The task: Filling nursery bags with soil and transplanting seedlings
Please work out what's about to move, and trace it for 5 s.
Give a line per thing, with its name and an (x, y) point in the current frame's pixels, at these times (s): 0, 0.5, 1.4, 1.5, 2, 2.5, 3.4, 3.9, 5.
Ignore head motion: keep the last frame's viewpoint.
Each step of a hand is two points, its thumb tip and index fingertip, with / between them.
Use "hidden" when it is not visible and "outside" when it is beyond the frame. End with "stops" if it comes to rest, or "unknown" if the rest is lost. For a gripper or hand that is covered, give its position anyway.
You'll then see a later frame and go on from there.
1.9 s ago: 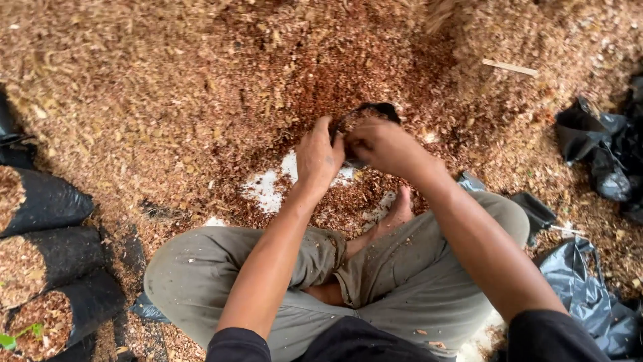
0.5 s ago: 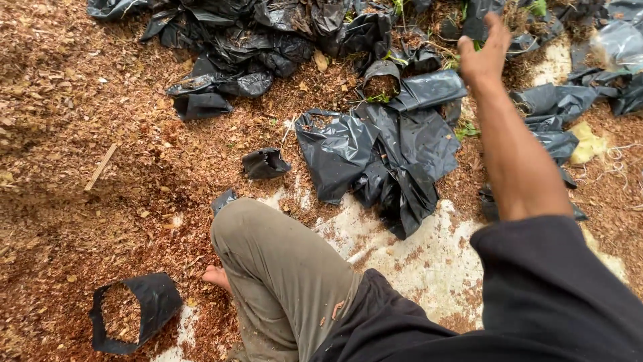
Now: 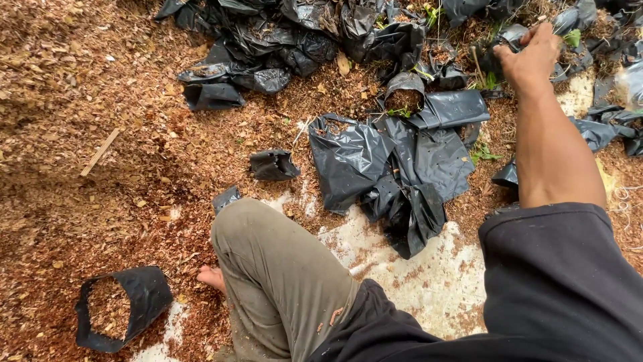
green seedling with root ball: (492, 72) (476, 41) outside outside (133, 342) (106, 336) (114, 331) (112, 315) (42, 330)
small black plastic bag: (512, 45) (498, 53) outside outside outside outside outside outside hidden
right hand: (498, 49)/(529, 39) (519, 40)/(498, 50) outside outside outside outside/(97, 354) (122, 355)/(111, 337) (114, 315)/(108, 300) (56, 354)/(33, 333)

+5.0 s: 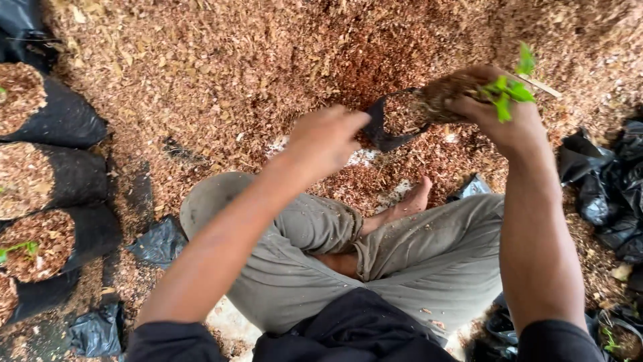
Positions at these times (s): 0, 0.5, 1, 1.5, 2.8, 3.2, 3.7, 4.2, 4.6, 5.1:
green seedling with root ball: (477, 96) (398, 117) (407, 106) (405, 129) (406, 111) (405, 105) (404, 109) (408, 117) (401, 121) (408, 119)
left hand: (350, 146)/(362, 124) (372, 148)/(381, 145) (389, 120)/(390, 111) (386, 129)/(387, 125) (388, 129)/(382, 121) (383, 110)/(383, 106) (392, 134)/(381, 124) (383, 110)/(389, 106) (378, 119)/(387, 119) (386, 106)/(406, 90)
right hand: (450, 106)/(460, 83) (397, 120)/(395, 108) (416, 121)/(416, 101) (410, 127)/(406, 115) (411, 120)/(408, 104) (412, 134)/(413, 120) (427, 114)/(432, 101) (429, 130)/(429, 107) (426, 103)/(421, 101) (414, 92)/(423, 59)

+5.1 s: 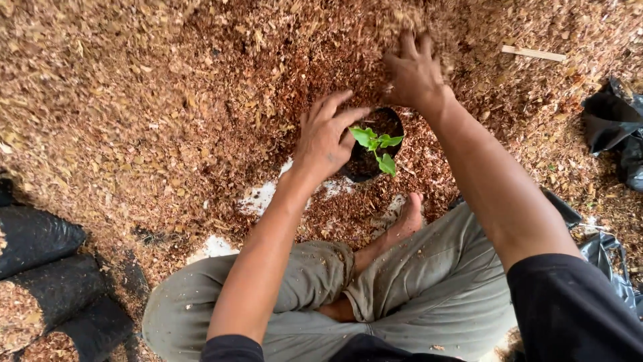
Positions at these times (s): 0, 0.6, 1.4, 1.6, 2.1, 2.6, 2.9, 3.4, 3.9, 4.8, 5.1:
large black nursery bag: (372, 146) (355, 155) (351, 158) (355, 157) (363, 153) (344, 146) (345, 147) (355, 150) (365, 146) (362, 158) (352, 160)
green seedling with root ball: (375, 147) (359, 149) (346, 148) (348, 148) (356, 149) (338, 142) (340, 142) (352, 144) (369, 139) (386, 155) (382, 149)
left hand: (346, 138)/(364, 114) (346, 122)/(352, 110) (345, 123)/(344, 110) (351, 121)/(343, 109) (333, 143)/(327, 129) (326, 182)/(307, 148) (326, 180)/(310, 146) (337, 182)/(317, 147) (358, 193)/(354, 174) (343, 158)/(344, 154) (338, 161)/(339, 157)
right hand: (382, 102)/(384, 60) (373, 114)/(387, 79) (368, 136)/(354, 124) (367, 137)/(357, 129) (464, 87)/(495, 41) (444, 121)/(452, 80) (413, 118)/(426, 74) (411, 127)/(401, 113) (404, 116)/(429, 75) (362, 146)/(342, 131) (357, 162)/(354, 164)

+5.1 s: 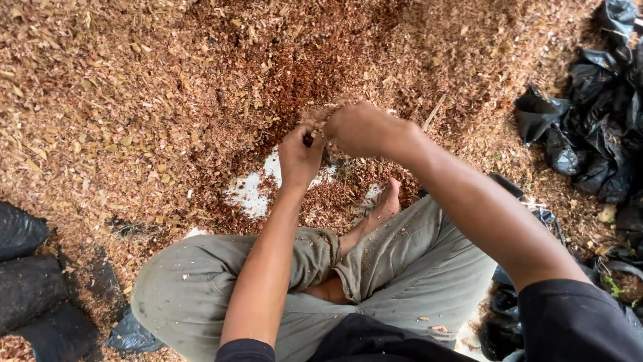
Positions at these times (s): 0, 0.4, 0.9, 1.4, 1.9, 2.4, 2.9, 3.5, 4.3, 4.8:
large black nursery bag: (332, 146) (349, 139) (348, 136) (347, 140) (341, 148) (348, 138) (344, 128) (350, 131) stops
green seedling with root ball: (358, 135) (353, 126) (338, 116) (343, 124) (334, 140) (336, 137) (336, 129) (340, 136) (355, 124) (347, 124)
left hand: (320, 145)/(321, 141) (338, 140)/(326, 123) (345, 126)/(335, 120) (333, 145)/(317, 130) (330, 158)/(326, 162) (322, 146)/(321, 154) (318, 129)/(321, 122) (322, 146)/(324, 127) (332, 139)/(315, 132) (341, 126)/(337, 114)
right hand: (340, 137)/(336, 142) (388, 157)/(412, 105) (381, 137)/(380, 122) (359, 152)/(359, 140) (369, 182)/(345, 161) (363, 172)/(338, 149) (376, 173)/(357, 126) (391, 183)/(364, 150) (396, 160)/(373, 142) (376, 125)/(359, 126)

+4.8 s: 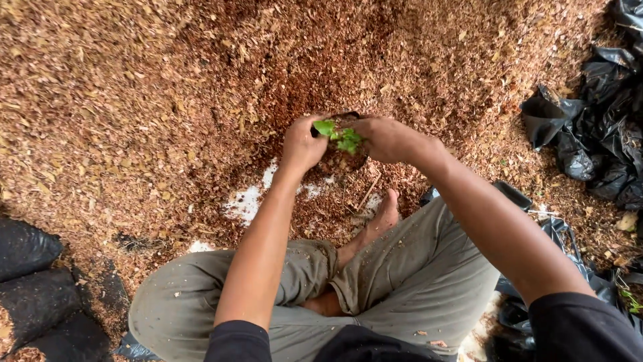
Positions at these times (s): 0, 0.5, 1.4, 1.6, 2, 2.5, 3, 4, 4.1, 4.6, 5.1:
large black nursery bag: (340, 143) (351, 139) (344, 151) (341, 144) (339, 145) (339, 145) (339, 145) (338, 149) (338, 149) (356, 143) (362, 131)
green seedling with root ball: (338, 136) (353, 157) (345, 142) (343, 137) (343, 138) (343, 138) (343, 138) (342, 136) (341, 137) (357, 131) (381, 120)
left hand: (333, 136)/(330, 124) (343, 166)/(352, 146) (329, 149)/(309, 131) (308, 143)/(315, 129) (282, 152)/(255, 126) (307, 147)/(304, 128) (362, 187)/(329, 142) (294, 139)/(299, 133) (292, 141)/(295, 137) (320, 171)/(306, 160) (335, 178)/(328, 141)
right hand: (365, 137)/(350, 137) (379, 114)/(399, 65) (366, 121)/(360, 104) (367, 134)/(361, 122) (388, 110)/(398, 73) (378, 125)/(380, 113) (386, 134)/(382, 116) (365, 101)/(367, 111) (368, 103)/(373, 109) (384, 146)/(379, 142) (378, 101)/(389, 104)

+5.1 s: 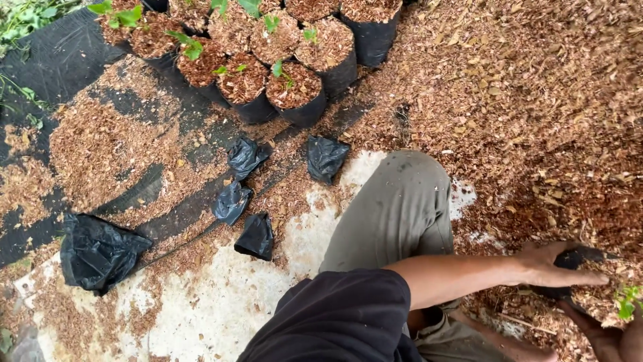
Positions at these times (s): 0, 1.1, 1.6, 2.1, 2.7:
large black nursery bag: (588, 280) hidden hidden (487, 84) (289, 137)
green seedling with root ball: (628, 302) hidden hidden hidden (287, 126)
crumpled small black bag: (327, 159) (330, 150) (204, 165) (157, 194) (165, 196)
crumpled small black bag: (247, 157) (247, 157) (164, 153) (143, 152) (143, 152)
left hand: (602, 278)/(589, 251) (337, 159)/(346, 133) (213, 179)/(204, 172) (177, 194)/(148, 201) (191, 194)/(158, 201)

